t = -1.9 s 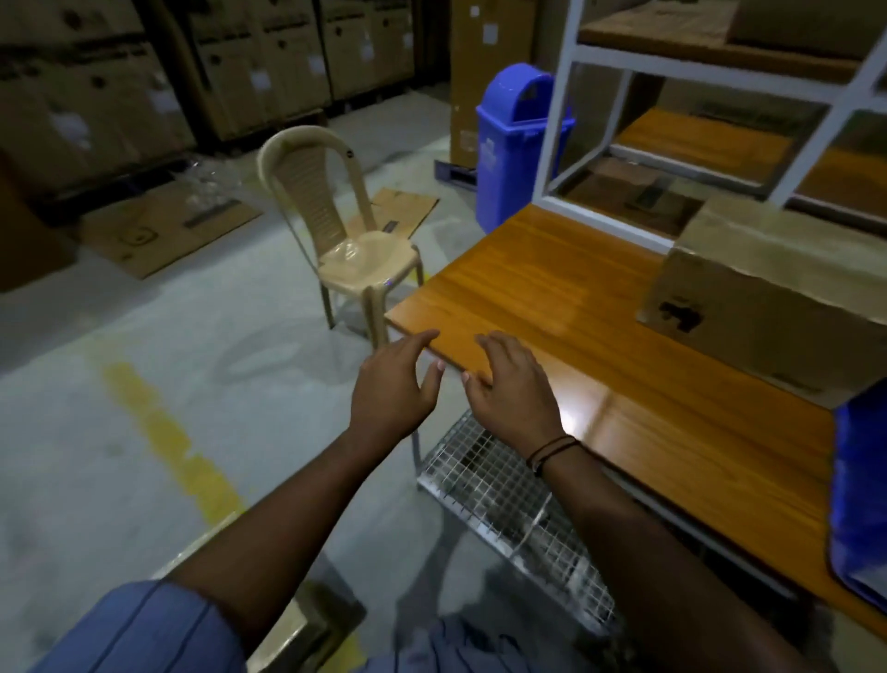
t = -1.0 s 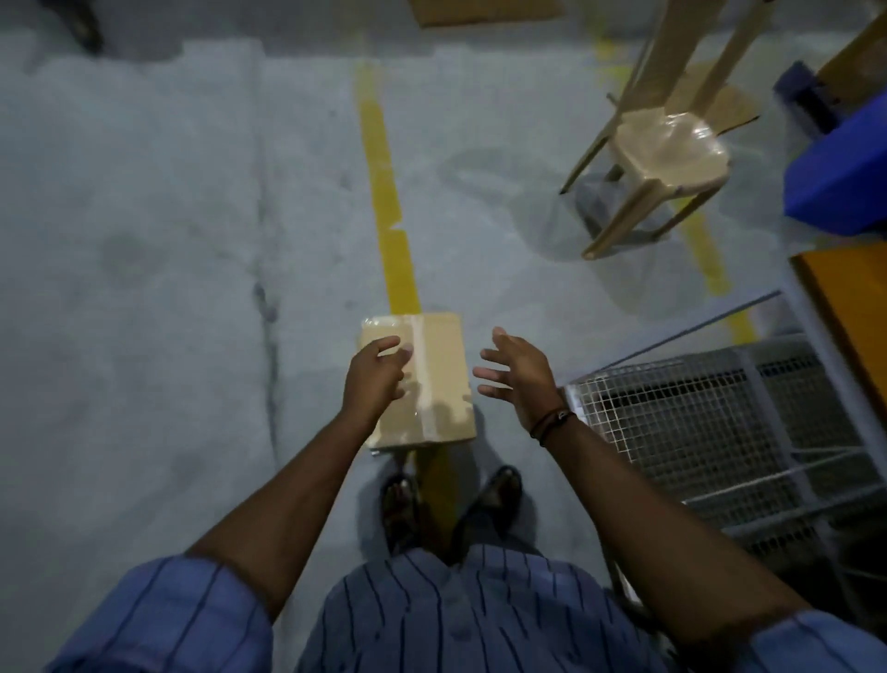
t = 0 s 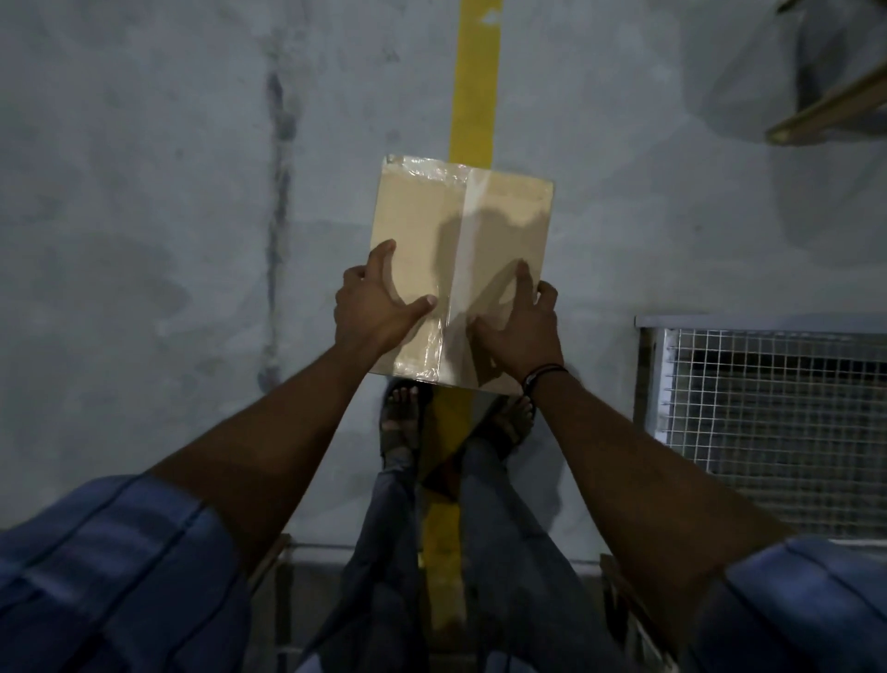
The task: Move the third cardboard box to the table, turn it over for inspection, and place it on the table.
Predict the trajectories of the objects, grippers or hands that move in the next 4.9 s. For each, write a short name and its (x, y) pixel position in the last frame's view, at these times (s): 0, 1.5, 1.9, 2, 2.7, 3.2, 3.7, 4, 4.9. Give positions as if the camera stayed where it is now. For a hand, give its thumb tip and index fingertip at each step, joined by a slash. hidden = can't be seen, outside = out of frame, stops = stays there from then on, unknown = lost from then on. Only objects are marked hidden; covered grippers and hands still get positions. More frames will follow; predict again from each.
taped brown PICO cardboard box: (459, 273) hidden outside outside outside outside hidden hidden hidden

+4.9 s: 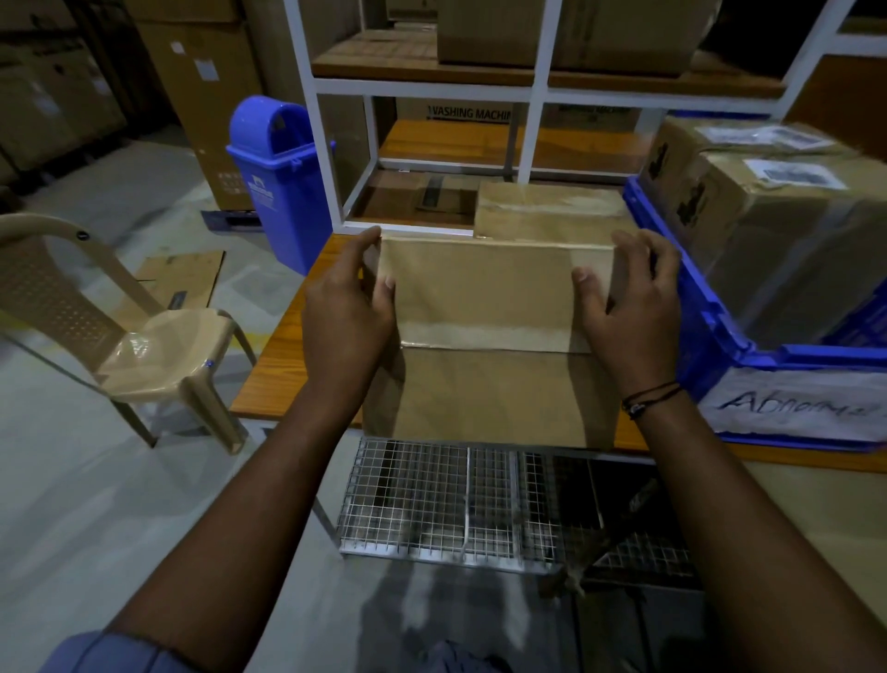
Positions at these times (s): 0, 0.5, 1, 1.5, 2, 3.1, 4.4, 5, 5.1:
taped brown PICO cardboard box: (493, 337) (493, 297) (500, 325) (498, 296) (494, 328) (493, 281) (511, 308) (471, 358) (463, 355)
left hand: (389, 278)/(372, 226) (420, 338)/(403, 289) (395, 267)/(360, 213) (408, 280)/(389, 256) (412, 274)/(396, 247) (388, 281)/(388, 304) (346, 224)/(408, 243) (363, 247)/(388, 264) (376, 244)/(375, 249)
right hand: (584, 268)/(618, 240) (547, 336)/(593, 288) (593, 269)/(644, 236) (568, 287)/(598, 257) (596, 267)/(605, 264) (609, 234)/(612, 236) (616, 272)/(617, 281) (548, 361)/(533, 299) (517, 380)/(515, 307)

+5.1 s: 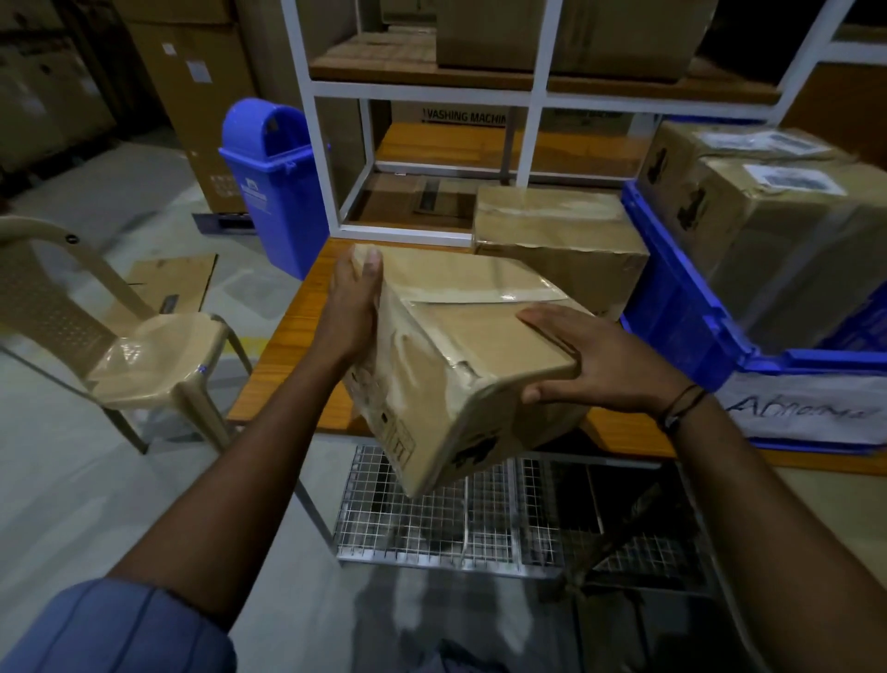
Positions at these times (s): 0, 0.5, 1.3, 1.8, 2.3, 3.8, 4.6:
taped brown PICO cardboard box: (468, 361) (484, 353) (477, 343) (475, 345) (472, 347) (519, 326) (511, 292)
left hand: (380, 249)/(377, 254) (439, 304)/(418, 295) (444, 319)/(428, 281) (447, 319)/(428, 280) (446, 322)/(427, 282) (433, 271)/(394, 243) (460, 239)/(421, 199)
right hand: (525, 387)/(520, 312) (460, 348)/(495, 334) (453, 325)/(464, 295) (471, 325)/(483, 293) (478, 323)/(501, 293) (619, 265)/(640, 248) (471, 271)/(492, 223)

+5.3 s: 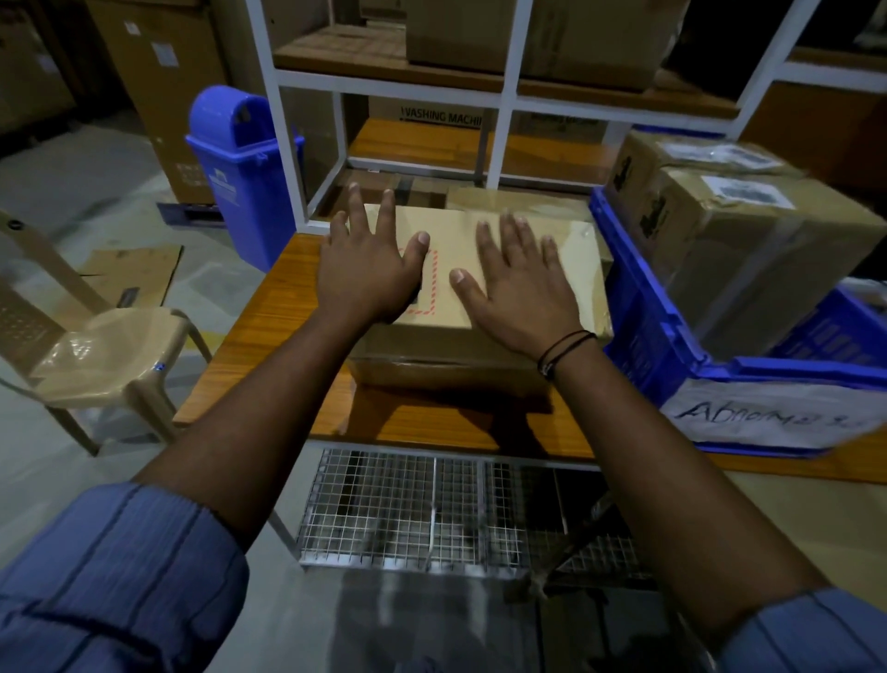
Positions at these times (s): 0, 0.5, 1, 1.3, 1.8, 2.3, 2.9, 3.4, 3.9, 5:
taped brown PICO cardboard box: (471, 291) (469, 294) (476, 324) (477, 307) (479, 304) (477, 305) (470, 342) (491, 305) (490, 302) (468, 263)
left hand: (421, 234)/(383, 191) (393, 253)/(347, 203) (409, 262)/(384, 207) (423, 287)/(396, 240) (421, 284)/(396, 238) (420, 283)/(399, 245) (367, 263)/(347, 240) (438, 244)/(393, 199) (436, 239)/(395, 196) (385, 216)/(367, 195)
right hand: (467, 267)/(503, 219) (524, 272)/(596, 233) (554, 260)/(607, 223) (469, 306)/(511, 262) (435, 319)/(468, 269) (454, 320)/(499, 269) (561, 308)/(591, 288) (521, 264)/(569, 225) (460, 283)/(496, 231) (587, 251)/(594, 255)

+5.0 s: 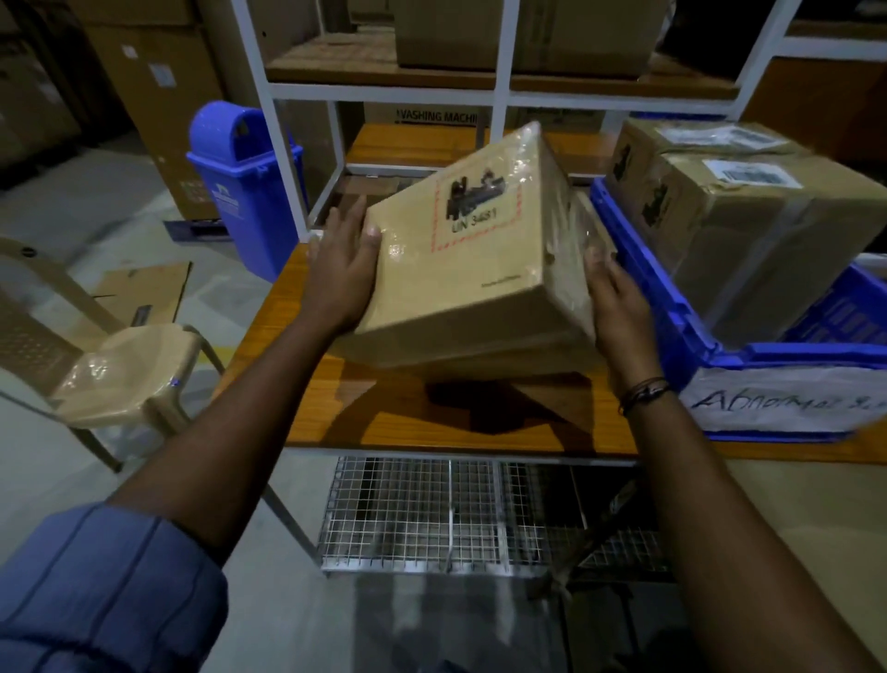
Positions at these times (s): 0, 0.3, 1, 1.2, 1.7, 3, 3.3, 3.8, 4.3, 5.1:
taped brown PICO cardboard box: (468, 264) (491, 281) (481, 280) (477, 280) (482, 274) (489, 296) (491, 295) (492, 320) (456, 355) (405, 339)
left hand: (383, 222)/(365, 201) (402, 176)/(426, 193) (435, 200)/(379, 149) (430, 200)/(377, 147) (366, 298)/(396, 291) (455, 267)/(398, 242) (452, 268)/(391, 237) (457, 296)/(378, 236) (431, 356)/(329, 309) (398, 369)/(364, 304)
right hand: (587, 245)/(596, 247) (557, 230)/(604, 205) (466, 244)/(497, 182) (518, 234)/(558, 183) (555, 348)/(562, 328) (526, 268)/(609, 200) (528, 269)/(608, 203) (532, 290)/(596, 225) (506, 315)/(518, 243) (425, 386)/(441, 324)

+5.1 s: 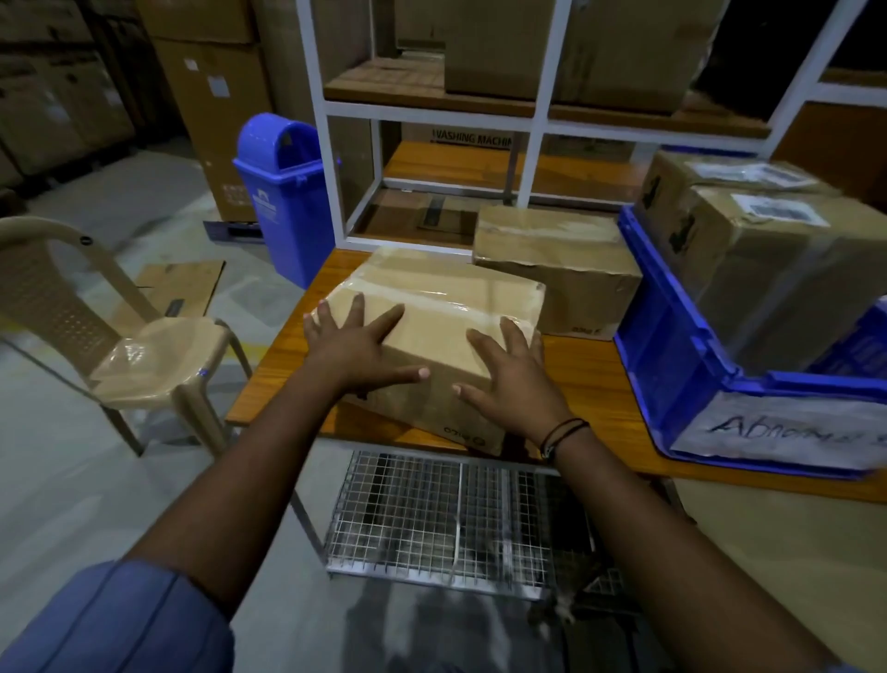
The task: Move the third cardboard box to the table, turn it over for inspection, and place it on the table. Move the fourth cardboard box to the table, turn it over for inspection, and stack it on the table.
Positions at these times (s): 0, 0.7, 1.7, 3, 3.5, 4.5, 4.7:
taped brown PICO cardboard box: (432, 344) (382, 329) (398, 263) (404, 264) (404, 264) hidden hidden
left hand: (429, 369)/(400, 307) (372, 343)/(340, 319) (359, 266)/(375, 236) (303, 386)/(286, 364) (37, 558)/(25, 546) outside outside
right hand: (452, 387)/(470, 331) (435, 350)/(433, 303) (440, 284)/(445, 258) (333, 387)/(341, 336) (94, 534)/(102, 480) outside outside

